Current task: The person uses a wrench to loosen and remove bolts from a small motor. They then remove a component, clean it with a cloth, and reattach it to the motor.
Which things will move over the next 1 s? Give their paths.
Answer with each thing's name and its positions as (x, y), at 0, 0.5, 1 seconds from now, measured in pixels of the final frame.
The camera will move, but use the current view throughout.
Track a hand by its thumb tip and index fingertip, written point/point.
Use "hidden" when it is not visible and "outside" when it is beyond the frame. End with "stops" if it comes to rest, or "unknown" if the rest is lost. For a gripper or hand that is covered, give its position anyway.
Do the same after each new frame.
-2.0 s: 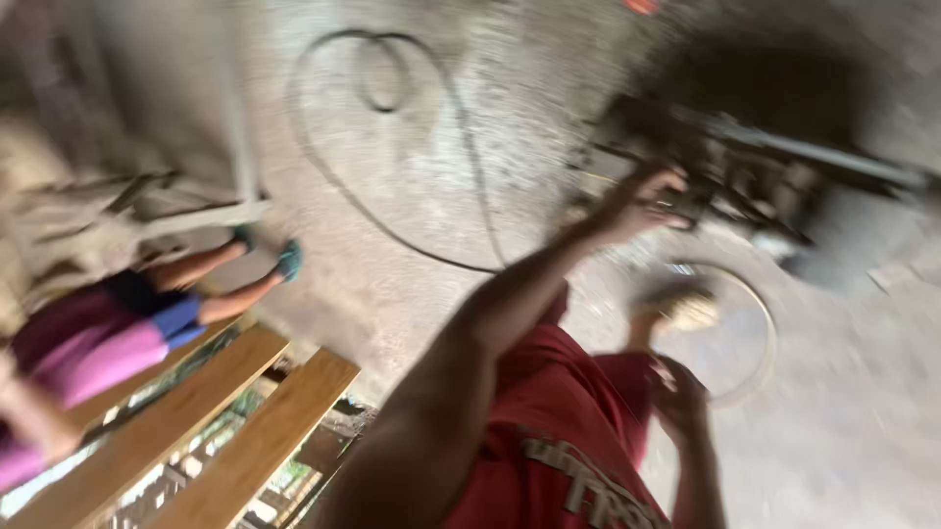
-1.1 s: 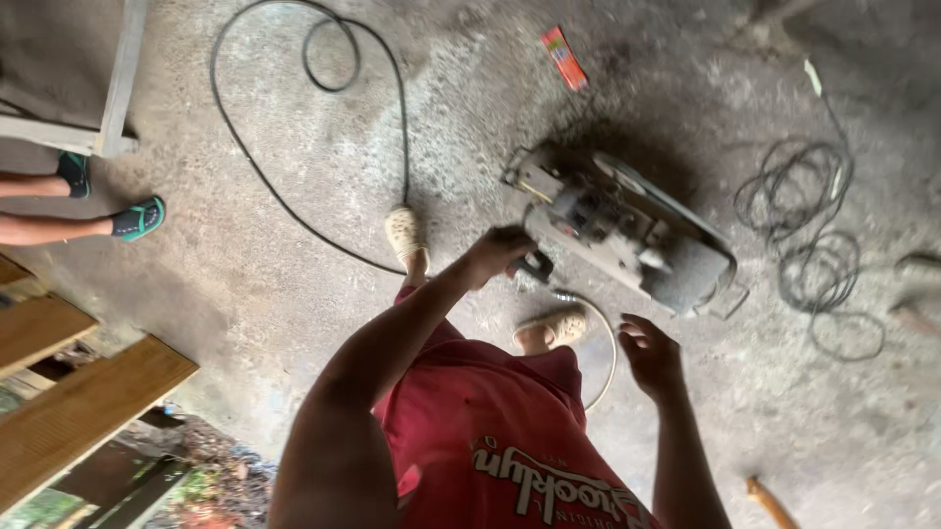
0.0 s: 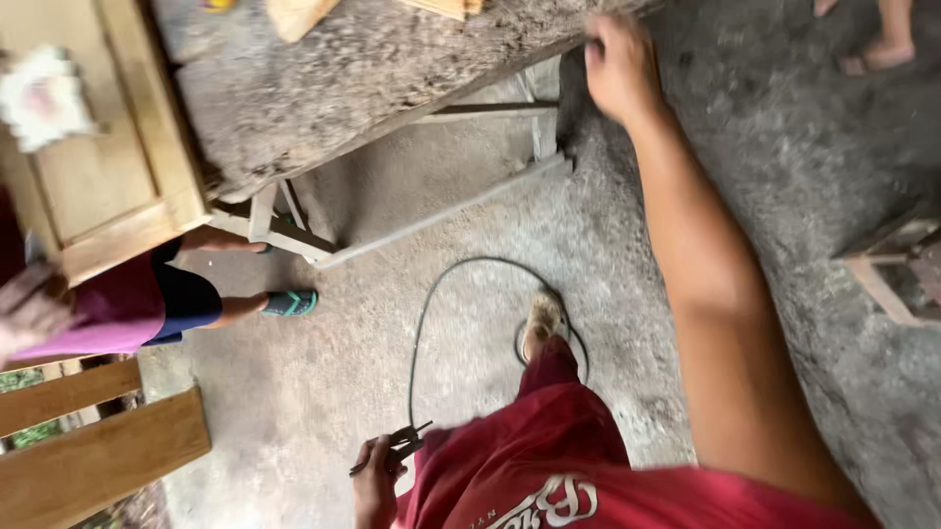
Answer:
folding hex key set: (398, 445) (379, 360) (460, 363)
left hand: (382, 432)/(395, 433) (375, 332)/(381, 335) (486, 355)/(487, 359)

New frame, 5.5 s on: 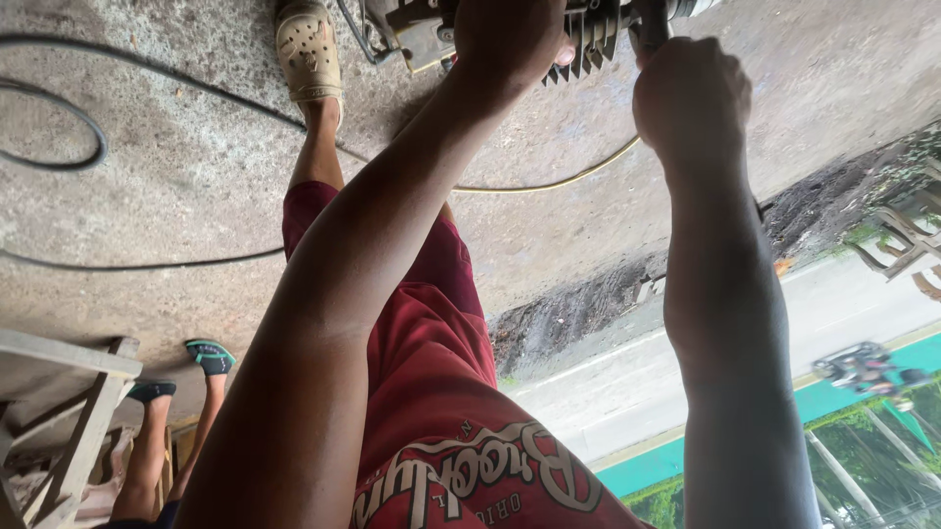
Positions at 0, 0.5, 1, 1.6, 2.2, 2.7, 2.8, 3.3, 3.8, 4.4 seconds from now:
adjustable wrench: (656, 41) (644, 51) (639, 60) (609, 88) (617, 144) (560, 171) (563, 175) (586, 171) (566, 176) (555, 177)
right hand: (645, 51)/(668, 77) (640, 51)/(651, 84) (631, 71)/(643, 87) (589, 103)/(593, 94) (596, 157)/(586, 158) (568, 188)/(567, 186) (571, 193)/(569, 192) (590, 191)/(585, 198) (575, 196)/(574, 199) (567, 199)/(563, 204)

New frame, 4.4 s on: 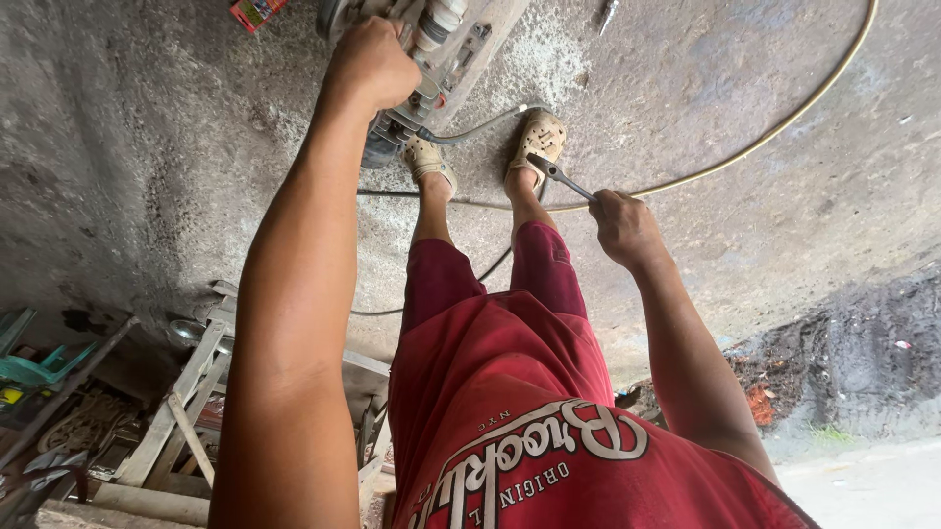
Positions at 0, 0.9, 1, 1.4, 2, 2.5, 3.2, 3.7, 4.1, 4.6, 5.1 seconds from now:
adjustable wrench: (569, 182) (572, 166) (575, 165) (565, 176) (561, 179) (556, 186) (574, 190) (563, 194) (564, 191) (548, 161) (556, 135)
folding hex key set: hidden hidden hidden hidden hidden (341, 117) (347, 94) (350, 94) (351, 95) (330, 109) (310, 121)
left hand: (422, 60)/(410, 35) (426, 53)/(400, 32) (416, 58)/(408, 42) (418, 47)/(411, 20) (430, 62)/(408, 35) (398, 72)/(379, 56) (397, 70)/(382, 61) (401, 60)/(396, 59) (403, 66)/(398, 54) (371, 98)/(343, 59) (344, 115)/(344, 118)
right hand: (590, 201)/(595, 207) (588, 187)/(593, 198) (589, 185)/(594, 195) (582, 196)/(588, 202) (586, 200)/(589, 205) (588, 208)/(590, 210) (610, 215)/(612, 221) (597, 215)/(599, 218) (595, 216)/(597, 221) (527, 196)/(531, 191) (521, 166)/(531, 155)

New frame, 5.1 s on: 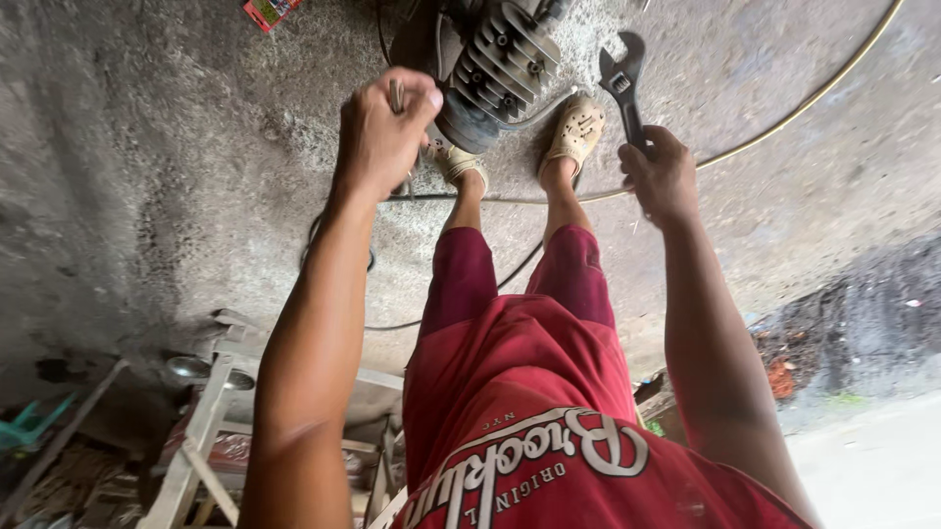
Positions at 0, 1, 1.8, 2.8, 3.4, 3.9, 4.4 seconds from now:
folding hex key set: (397, 106) (569, 203) (530, 201) (587, 105) (587, 93) (561, 91) (600, 66)
left hand: (438, 95)/(432, 100) (534, 179)/(543, 154) (465, 175)/(460, 169) (543, 83)/outside (558, 71)/(542, 7) (575, 31)/(571, 47) unknown
right hand: (621, 141)/(627, 130) (559, 228)/(581, 166) (548, 245)/(560, 188) (587, 138)/(591, 54) (603, 124)/(587, 38) (565, 98)/(543, 62) (609, 92)/(582, 50)

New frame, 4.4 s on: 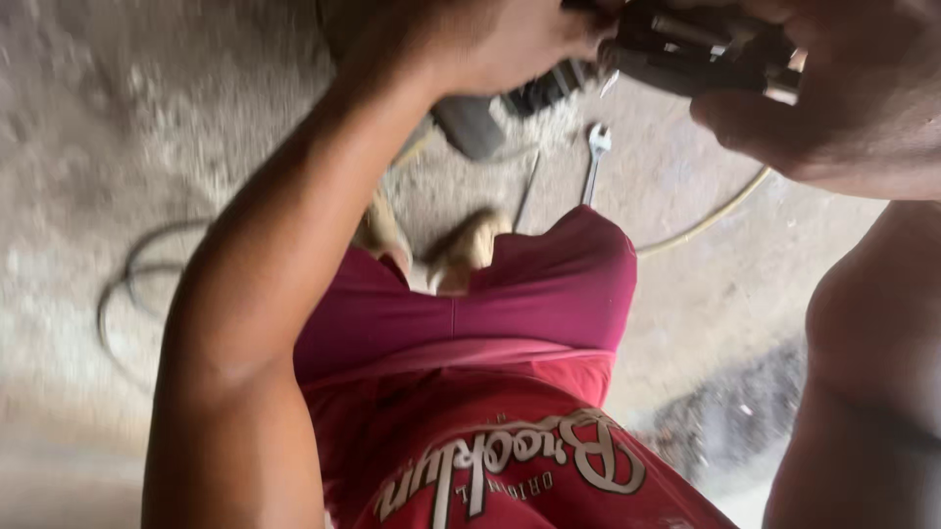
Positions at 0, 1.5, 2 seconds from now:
folding hex key set: (698, 51) outside (648, 28)

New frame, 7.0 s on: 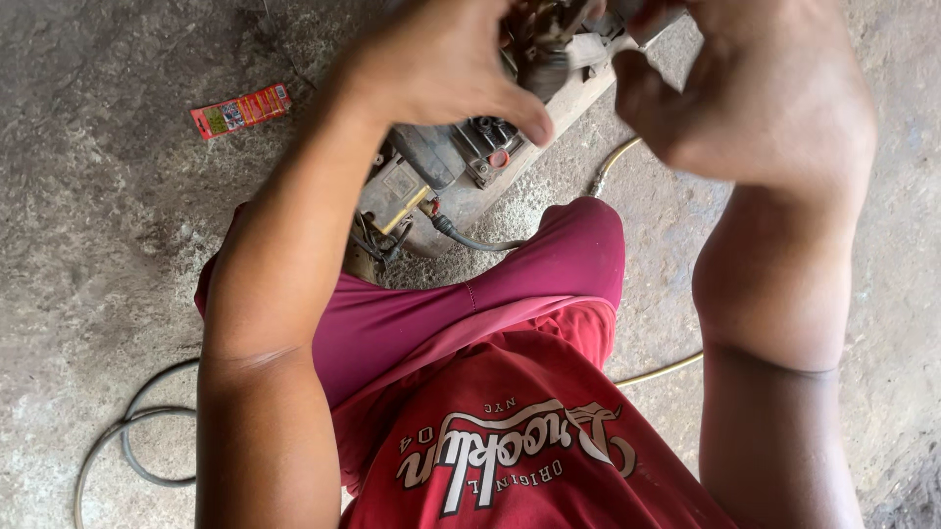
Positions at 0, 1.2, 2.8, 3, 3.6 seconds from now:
folding hex key set: (550, 44) (622, 18) (572, 17) (571, 32) (588, 17)
left hand: (554, 138)/(562, 27) (597, 129)/(589, 30) (576, 119)/(563, 31) (603, 107)/outside (612, 99)/outside
right hand: (578, 81)/(621, 16) (575, 50)/(603, 4) unknown

